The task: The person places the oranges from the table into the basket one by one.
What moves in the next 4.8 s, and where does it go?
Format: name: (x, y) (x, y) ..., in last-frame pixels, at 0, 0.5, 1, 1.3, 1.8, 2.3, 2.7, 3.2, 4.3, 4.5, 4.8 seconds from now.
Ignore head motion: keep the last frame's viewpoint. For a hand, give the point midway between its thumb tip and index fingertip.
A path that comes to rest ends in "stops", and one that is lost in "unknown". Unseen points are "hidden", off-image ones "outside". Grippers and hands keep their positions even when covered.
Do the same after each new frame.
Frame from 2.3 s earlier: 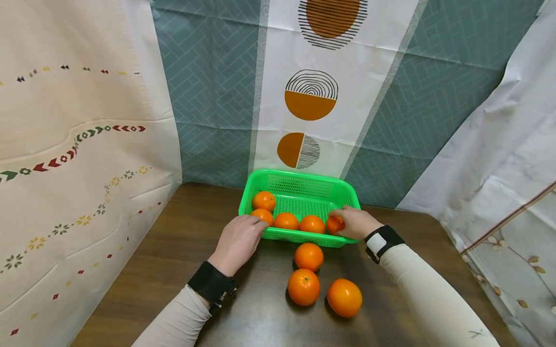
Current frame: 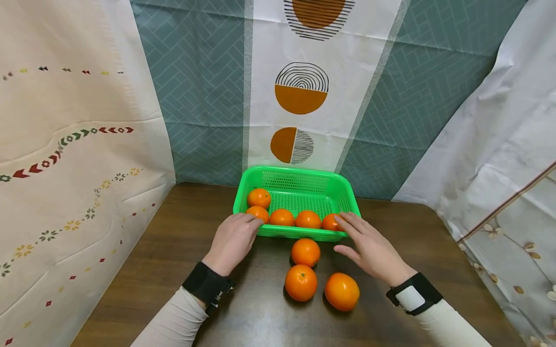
orange: (341, 291) (341, 291) (341, 291) (341, 291) (341, 291) (341, 291) (341, 291) (342, 290) (344, 287) (345, 284) (346, 276)
right hand: (333, 235) (333, 260) (330, 285) (329, 292) (328, 294) (327, 294) (328, 292) (330, 290) (334, 287) (336, 284) (338, 277)

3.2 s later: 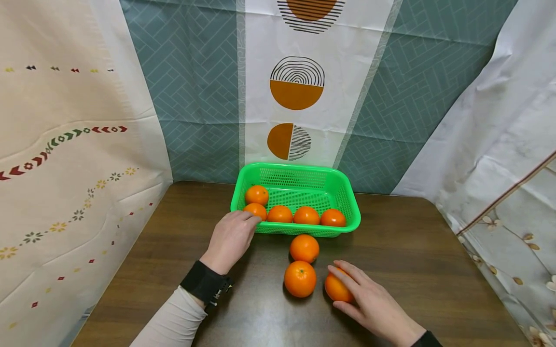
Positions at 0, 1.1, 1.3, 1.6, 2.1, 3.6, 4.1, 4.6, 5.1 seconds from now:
orange: (341, 286) (343, 284) (344, 281) (344, 273) (342, 255) (318, 197) (309, 189) (301, 189) (291, 192)
right hand: (329, 287) (333, 284) (334, 281) (336, 274) (333, 256) (311, 196) (301, 188) (293, 187) (284, 189)

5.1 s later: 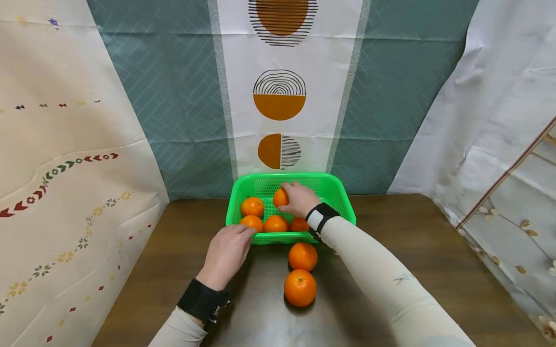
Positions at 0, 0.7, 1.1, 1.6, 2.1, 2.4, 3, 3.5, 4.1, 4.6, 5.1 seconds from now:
orange: (283, 200) (276, 203) (276, 205) stops

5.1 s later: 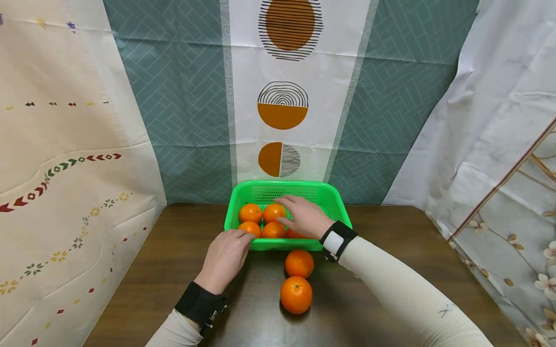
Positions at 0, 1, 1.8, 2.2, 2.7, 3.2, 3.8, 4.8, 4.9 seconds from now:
right hand: (273, 212) (291, 260) (290, 304) (287, 310) stops

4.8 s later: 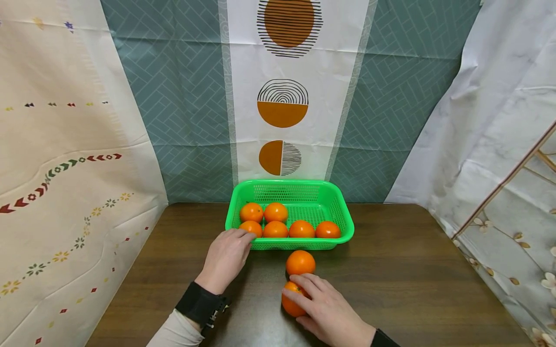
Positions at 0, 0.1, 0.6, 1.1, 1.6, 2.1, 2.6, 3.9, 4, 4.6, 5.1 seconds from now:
orange: (297, 298) (297, 299) (297, 299) (296, 297) (300, 274) (301, 252) (302, 238) (299, 213) (299, 212) (299, 207) (299, 206)
right hand: (286, 309) (287, 309) (286, 311) (287, 308) (293, 285) (294, 262) (294, 247) (290, 215) (290, 213) (290, 206) (292, 204)

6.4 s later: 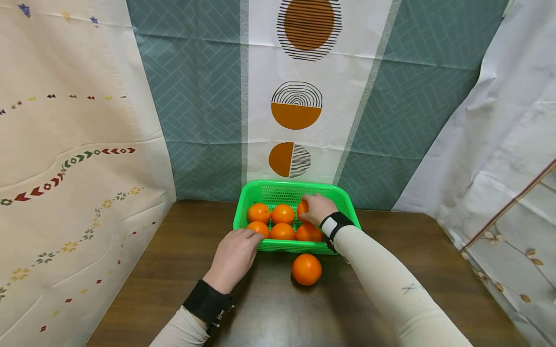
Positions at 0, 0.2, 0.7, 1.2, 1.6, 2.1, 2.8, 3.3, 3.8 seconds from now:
right hand: (299, 208) (298, 210) (301, 211) (301, 211) (302, 211) (302, 210) (301, 208) (304, 210) (307, 218)

